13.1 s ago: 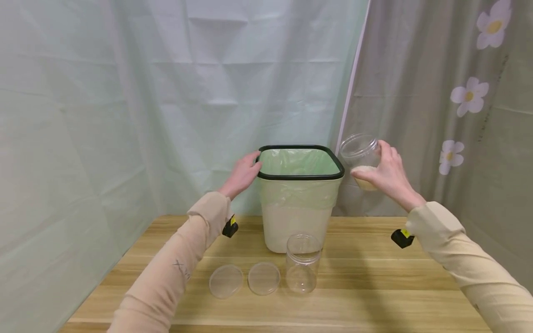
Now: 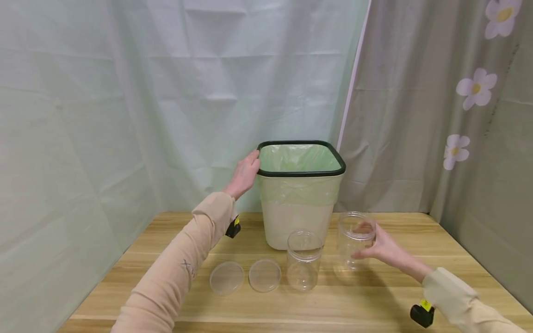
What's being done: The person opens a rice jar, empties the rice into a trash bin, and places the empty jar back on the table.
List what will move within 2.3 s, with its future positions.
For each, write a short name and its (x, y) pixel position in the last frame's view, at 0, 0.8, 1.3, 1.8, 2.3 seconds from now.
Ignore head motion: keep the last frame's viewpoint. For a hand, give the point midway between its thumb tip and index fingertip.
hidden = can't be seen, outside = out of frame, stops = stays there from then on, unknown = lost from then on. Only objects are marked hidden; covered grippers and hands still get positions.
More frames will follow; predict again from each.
clear plastic rice jar: (354, 241) (347, 253) (346, 257) stops
right hand: (348, 240) (341, 252) (340, 256) (340, 256) (344, 252)

